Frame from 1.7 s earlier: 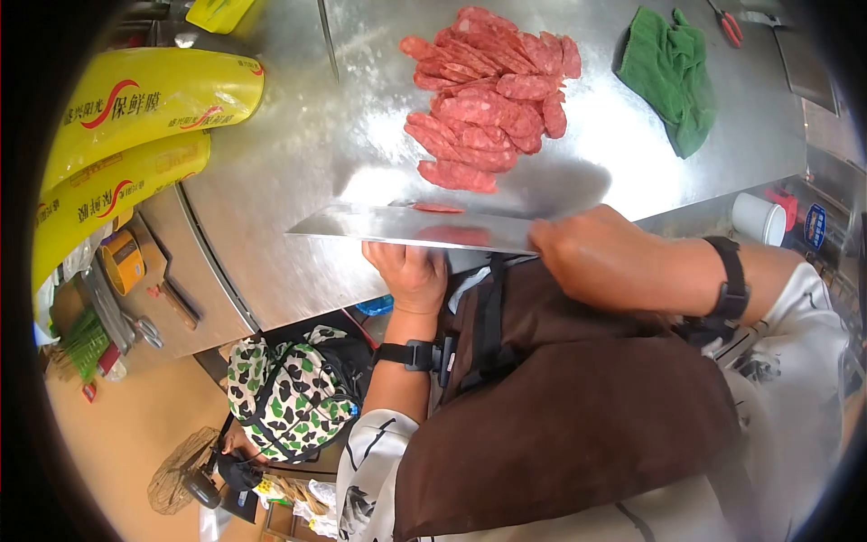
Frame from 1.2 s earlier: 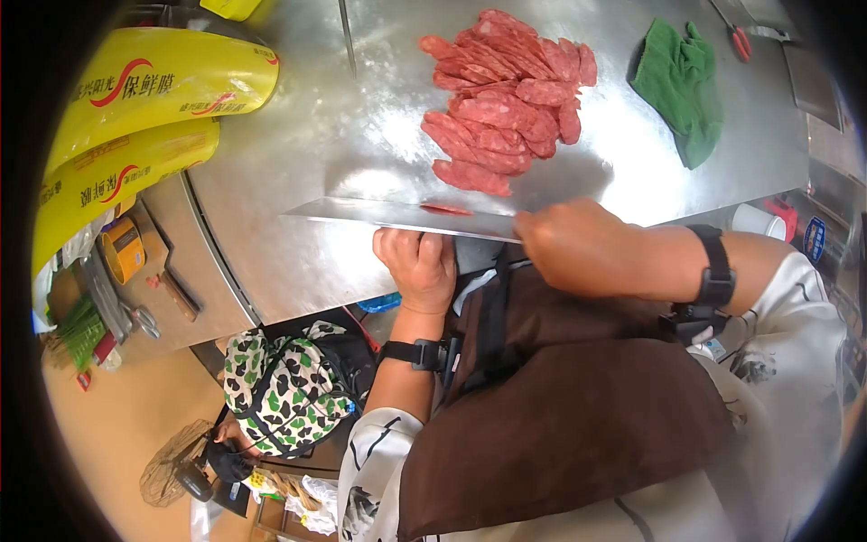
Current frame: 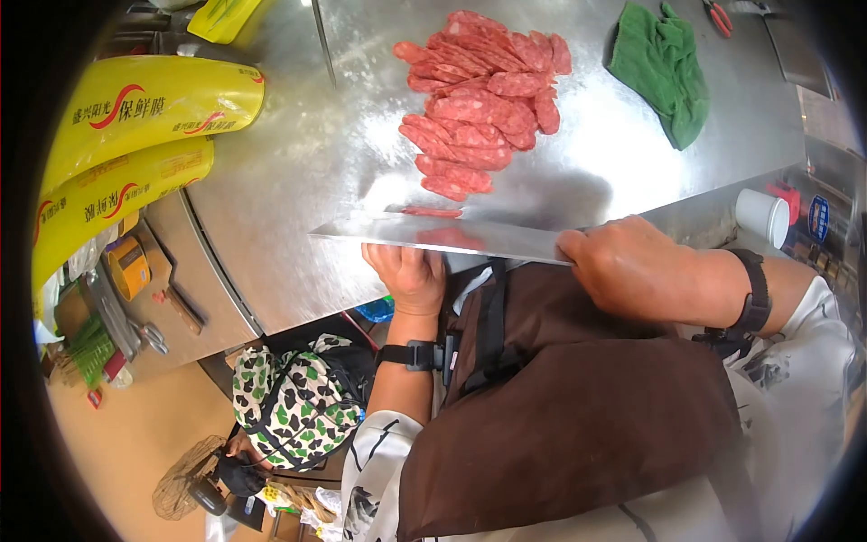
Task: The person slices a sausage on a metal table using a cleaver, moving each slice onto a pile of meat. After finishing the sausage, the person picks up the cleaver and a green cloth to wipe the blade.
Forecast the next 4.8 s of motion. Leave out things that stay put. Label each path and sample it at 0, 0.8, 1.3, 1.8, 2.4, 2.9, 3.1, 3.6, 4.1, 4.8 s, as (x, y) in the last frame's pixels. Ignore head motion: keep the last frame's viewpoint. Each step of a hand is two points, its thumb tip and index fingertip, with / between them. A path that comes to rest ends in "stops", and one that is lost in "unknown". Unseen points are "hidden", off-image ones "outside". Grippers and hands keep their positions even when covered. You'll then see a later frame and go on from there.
steel cleaver: (447, 236) (432, 227) (424, 225) (431, 167) (633, 99) (711, 29) (688, 25) (689, 29) (687, 28) (670, 14)
red sausage piece: (428, 211) (428, 212) (425, 211) (418, 220) (422, 228) (421, 225) (420, 227) stops
left hand: (433, 235)/(418, 218) (426, 236)/(421, 217) (425, 234)/(420, 223) (435, 228)/(425, 223) (427, 243)/(410, 231) (422, 235)/(409, 220) (421, 237)/(404, 224) (425, 237)/(409, 230) (428, 240)/(410, 229) (422, 237)/(400, 221)
right hand: (589, 270)/(585, 259) (570, 258)/(571, 253) (558, 249)/(559, 246) (552, 213)/(558, 211) (686, 203)/(683, 209) (717, 130)/(710, 140) (697, 121)/(693, 131) (687, 124)/(688, 118) (680, 116)/(677, 112) (675, 111)/(675, 111)

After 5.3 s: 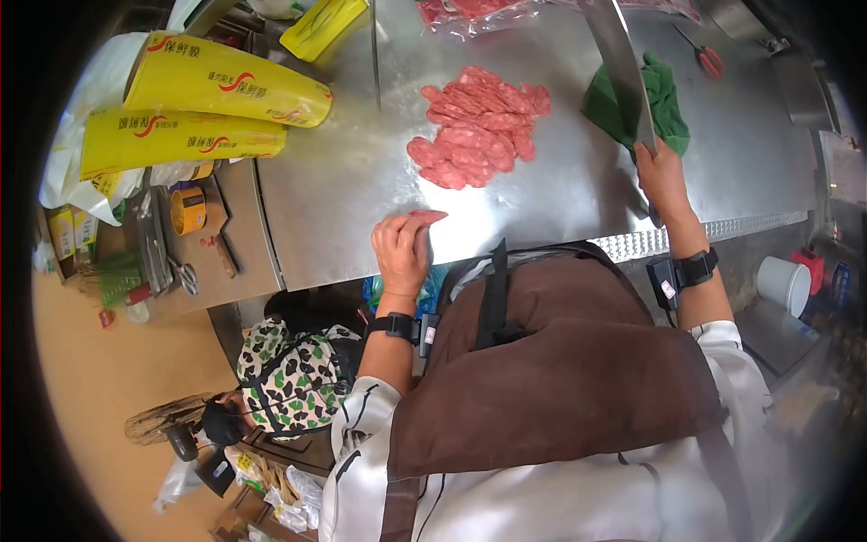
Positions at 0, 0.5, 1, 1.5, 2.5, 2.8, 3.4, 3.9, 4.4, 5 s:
steel cleaver: (619, 68) (558, 90) (444, 205) (443, 207) (426, 202) (428, 203) (407, 196) (389, 192) (431, 177) (431, 209)
red sausage piece: (425, 218) (429, 202) stops
left hand: (425, 231)/(419, 220) (426, 210)/(425, 200) (426, 220)/(422, 210) (427, 228)/(425, 205) (429, 217)/(426, 201) (426, 220)/(423, 199) (423, 218)/(423, 200) (427, 214)/(424, 199) (430, 212)/(424, 201) (428, 219)/(420, 201)
right hand: (638, 143)/(640, 146) (618, 171)/(619, 160) (549, 225)/(540, 219) (548, 223)/(542, 216) (524, 214)/(521, 211) (526, 213)/(523, 209) (494, 208)/(494, 204) (470, 202)/(476, 200) (520, 203)/(524, 204) (537, 226)/(534, 220)

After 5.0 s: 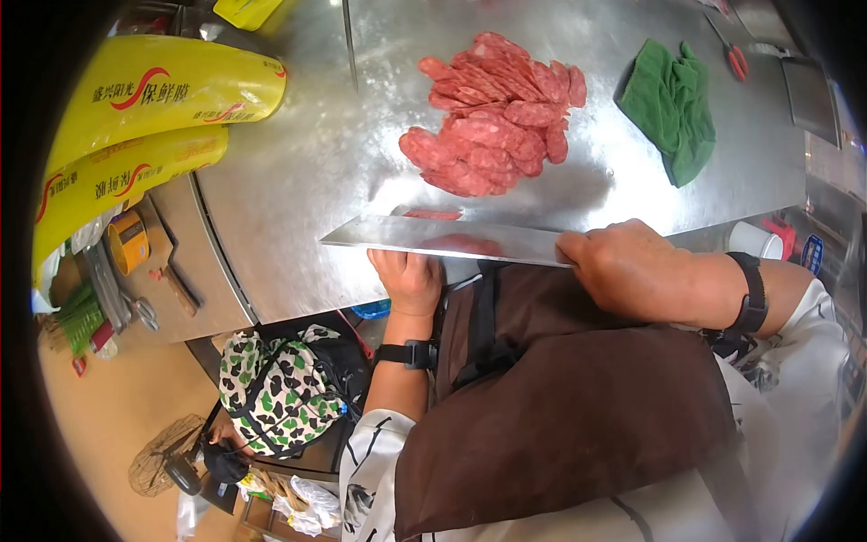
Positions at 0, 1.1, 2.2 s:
steel cleaver: (447, 240) (407, 229) (412, 229)
left hand: (430, 238)/(423, 219) (423, 240)/(426, 222) (414, 243)/(410, 232)
right hand: (590, 269)/(584, 259) (534, 250)/(534, 243) (550, 258)/(549, 252)

